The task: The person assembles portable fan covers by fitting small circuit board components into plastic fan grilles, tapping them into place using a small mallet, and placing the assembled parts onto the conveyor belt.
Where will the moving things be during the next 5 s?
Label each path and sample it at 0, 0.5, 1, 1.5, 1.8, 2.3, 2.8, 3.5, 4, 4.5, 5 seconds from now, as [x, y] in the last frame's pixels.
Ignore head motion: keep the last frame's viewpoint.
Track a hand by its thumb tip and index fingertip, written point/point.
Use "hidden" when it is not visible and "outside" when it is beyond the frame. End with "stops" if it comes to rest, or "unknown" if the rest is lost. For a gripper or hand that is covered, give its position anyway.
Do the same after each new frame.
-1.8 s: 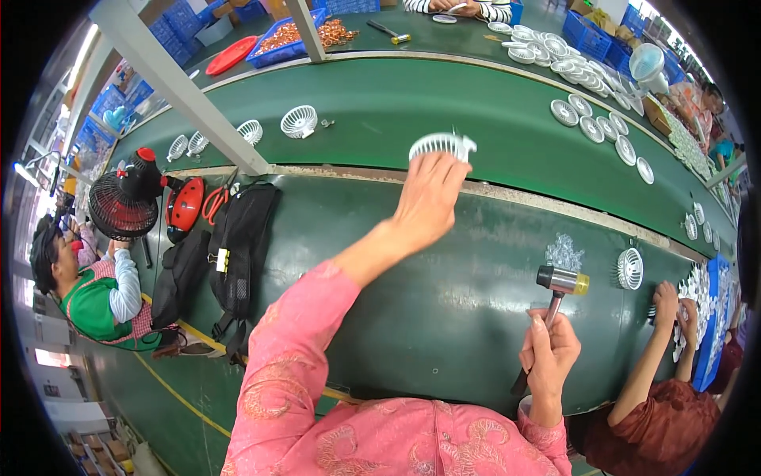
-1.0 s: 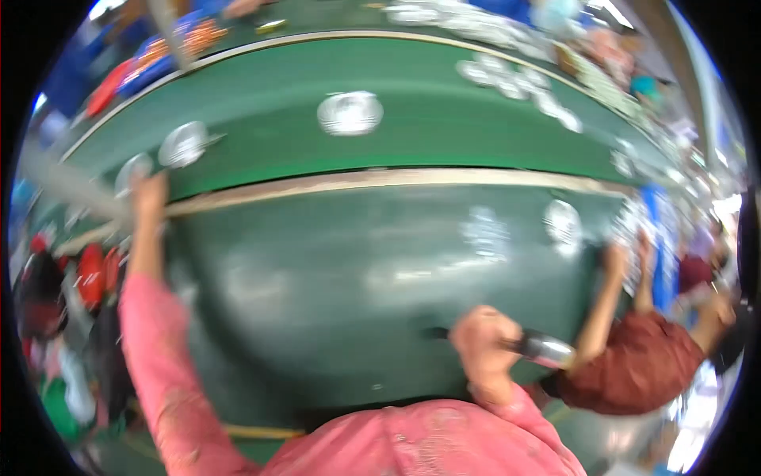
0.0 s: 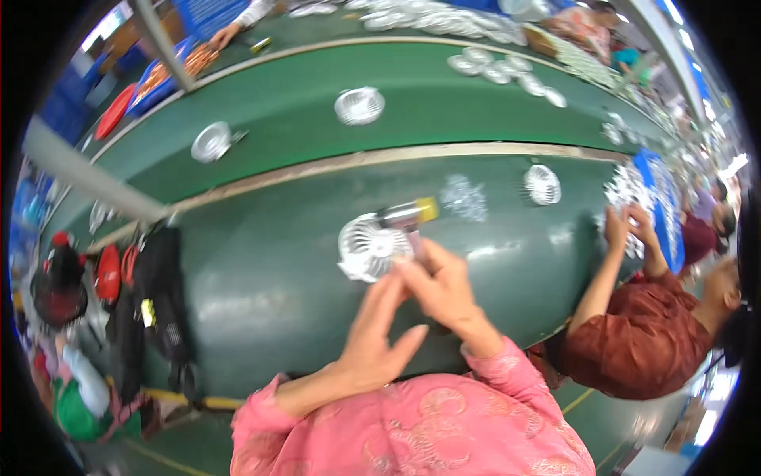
small mallet with yellow and black head: [413, 233] [426, 219] [406, 208] [390, 204] [388, 270] [404, 263] [385, 298] [389, 228] [418, 236] [441, 222] [440, 192]
white plastic fan grille: [373, 248] [384, 275] [380, 264] [371, 260] [343, 247] [346, 249] [365, 255] [383, 280] [370, 275] [365, 289] [360, 294]
left hand: [417, 331]/[400, 272] [345, 295]/[351, 278] [368, 284]/[396, 290] [380, 287]/[395, 287] [351, 271]/[370, 273] [355, 274]/[364, 269] [364, 281]/[377, 288] [381, 328]/[380, 310] [385, 307]/[388, 293] [375, 317]/[379, 307] [355, 307]/[355, 295]
right hand: [396, 263]/[396, 245] [421, 237]/[415, 257] [401, 228]/[399, 248] [384, 226]/[388, 249] [382, 294]/[380, 286] [401, 298]/[402, 284] [392, 309]/[390, 294] [381, 264]/[383, 265] [424, 259]/[422, 237] [439, 245]/[446, 245] [449, 209]/[453, 205]

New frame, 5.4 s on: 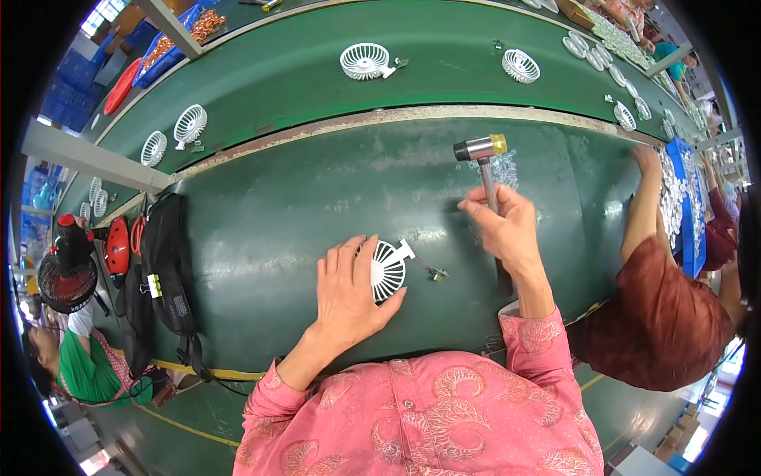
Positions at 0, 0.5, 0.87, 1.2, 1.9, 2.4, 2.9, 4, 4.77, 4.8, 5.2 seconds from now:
small mallet with yellow and black head: [486, 173] [443, 214] [447, 214] [446, 214] [442, 226] [431, 247] [460, 206] [459, 205] [457, 185] [455, 185] [441, 203]
white plastic fan grille: [378, 270] [398, 283] [399, 282] [398, 281] [388, 281] [383, 280] [390, 230] [506, 79] stops
white plastic fan grille: [153, 149] [153, 149] [153, 149] [153, 149] [153, 149] [153, 149] [153, 149] [273, 183] [382, 253] [380, 254] [345, 230]
left hand: [395, 289]/[374, 240] [409, 309]/[398, 251] [411, 307]/[397, 247] unknown
right hand: [476, 202]/[476, 197] [434, 241]/[421, 253] [435, 241]/[420, 254] [432, 241]/[417, 253] [416, 267]/[410, 250] [417, 275]/[417, 273] [439, 231]/[443, 211] [433, 231]/[426, 219] [440, 214]/[428, 215] [438, 213]/[427, 214] [419, 227]/[409, 212]

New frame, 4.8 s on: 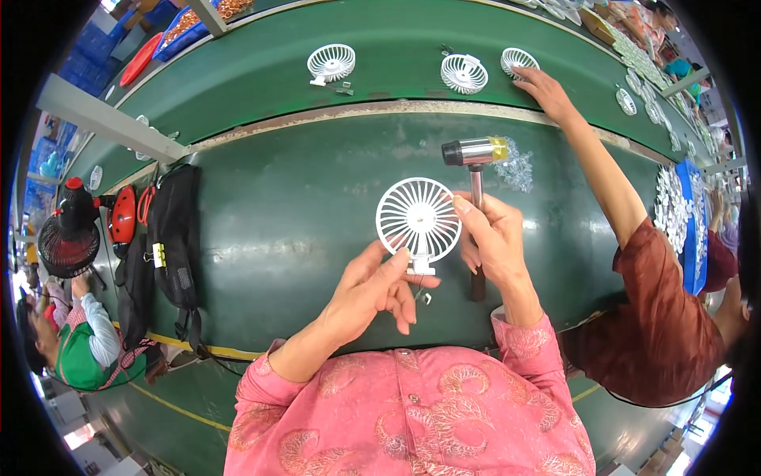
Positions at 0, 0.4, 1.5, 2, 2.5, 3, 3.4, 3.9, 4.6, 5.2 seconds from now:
small mallet with yellow and black head: [476, 176] [461, 192] [399, 266] [398, 302] [374, 287] [390, 251] [373, 272] [384, 280] [445, 233] [453, 189]
white plastic fan grille: [419, 220] [389, 195] [387, 200] [410, 212] [419, 219] [409, 193] [405, 203] [407, 208] [400, 228] [383, 231]
left hand: [401, 249]/[414, 243] [384, 225]/[405, 221] [399, 258]/[383, 213] [401, 274]/[349, 212] [382, 259]/[336, 209] [381, 246]/[355, 203] [375, 250]/[343, 203] [394, 253]/[381, 224] [388, 264]/[374, 223] [403, 266]/[407, 244]
right hand: [459, 202]/[446, 203] [439, 214]/[429, 200] [417, 283]/[405, 258] [422, 286]/[410, 250] [403, 291]/[395, 253] [400, 272]/[415, 225] [406, 280]/[402, 249] [420, 283]/[415, 251] [423, 247]/[427, 241] [460, 214]/[460, 192]

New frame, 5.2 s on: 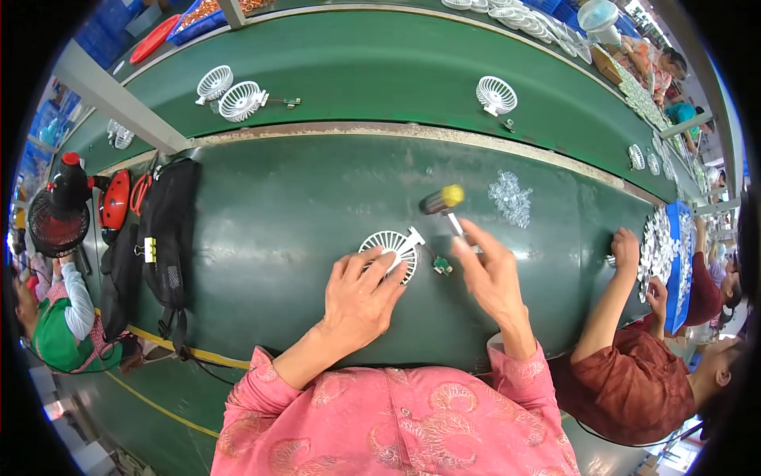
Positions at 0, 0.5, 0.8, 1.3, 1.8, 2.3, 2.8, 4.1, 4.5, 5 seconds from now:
small mallet with yellow and black head: [453, 220] [460, 186] [434, 145] [463, 205] [447, 225] [450, 224] [483, 219] [494, 204] [475, 195] [463, 216]
white plastic fan grille: [388, 258] [383, 262] [375, 260] [384, 267] [394, 279] [391, 277] [406, 247] [527, 113] stops
white plastic fan grille: [240, 101] [240, 101] [240, 101] [240, 101] [240, 101] [240, 101] [240, 101] [447, 241] [426, 231] [402, 208]
left hand: [397, 289]/[404, 269] [388, 294]/[394, 272] [377, 291]/[379, 267] [392, 290]/[378, 234] [401, 307]/[395, 247] [401, 304]/[390, 242] [412, 258]/[406, 228] [391, 271]/[374, 214] [407, 248]/[420, 243] [384, 234]/[409, 229]
right hand: [458, 245]/[459, 223] [452, 204]/[455, 208] [429, 167]/[440, 171] [446, 236]/[435, 235] [433, 248]/[417, 257] [435, 254]/[417, 256] [454, 239]/[457, 226] [473, 231]/[452, 224] [452, 219]/[439, 215] [440, 235]/[428, 226]

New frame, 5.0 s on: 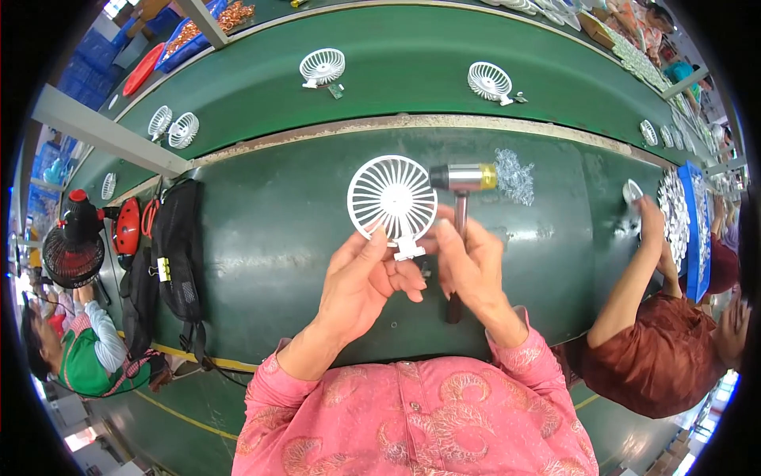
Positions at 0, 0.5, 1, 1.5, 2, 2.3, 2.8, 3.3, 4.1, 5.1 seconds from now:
small mallet with yellow and black head: [461, 201] [438, 220] [413, 272] [406, 319] [383, 330] [418, 278] [383, 281] [384, 288] [366, 296] [449, 209]
white plastic fan grille: [392, 200] [384, 207] [380, 213] [400, 223] [413, 250] [381, 218] [383, 219] [396, 232] [404, 244] [409, 244]
left hand: [377, 229]/[406, 221] [379, 238]/[381, 227] [391, 266]/[394, 231] [398, 272]/[364, 218] [405, 290]/[344, 226] [379, 263]/[339, 212] [381, 264]/[352, 218] [386, 274]/[355, 226] [383, 273]/[377, 244] [420, 280]/[426, 263]
right hand: [438, 224]/[427, 215] [416, 271]/[417, 267] [417, 291]/[411, 266] [427, 296]/[415, 257] [408, 319]/[400, 279] [423, 292]/[424, 266] [407, 291]/[408, 252] [413, 301]/[400, 272] [402, 304]/[401, 290] [453, 232]/[461, 213]

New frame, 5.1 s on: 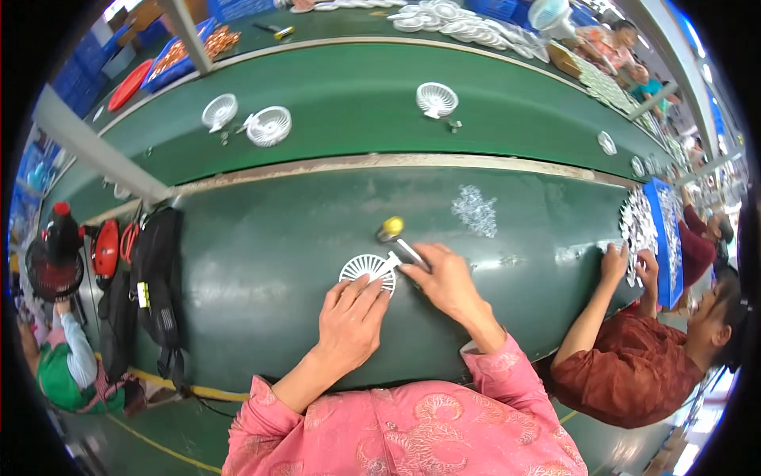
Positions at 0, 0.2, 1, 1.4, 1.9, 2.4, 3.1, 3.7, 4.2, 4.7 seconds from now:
small mallet with yellow and black head: [404, 245] [432, 246] [465, 208] [457, 213] [450, 228] [445, 242] [437, 251] [414, 261] [414, 262] [405, 279]
white plastic fan grille: [367, 278] [362, 281] [348, 304] [347, 304] [345, 306] [345, 306] [360, 309] [371, 316] [366, 314] [359, 313]
white plastic fan grille: [269, 125] [269, 125] [269, 125] [269, 125] [304, 122] [276, 209] [242, 240] stops
left hand: [378, 311]/[383, 295] [375, 310]/[379, 296] [351, 323]/[352, 312] [356, 321]/[348, 301] [316, 152]/[314, 132] [292, 233]/[287, 232] [367, 331]/[350, 279] [377, 340]/[366, 286] [375, 339]/[361, 282] [370, 333]/[345, 280]
right hand: [408, 266]/[415, 249] [439, 269]/[436, 246] [460, 224]/[466, 223] [458, 230]/[466, 234] [439, 250]/[442, 248] [427, 266]/[424, 273] [423, 269]/[414, 282] [401, 278]/[393, 296] [400, 286]/[386, 291] [387, 305]/[390, 304]

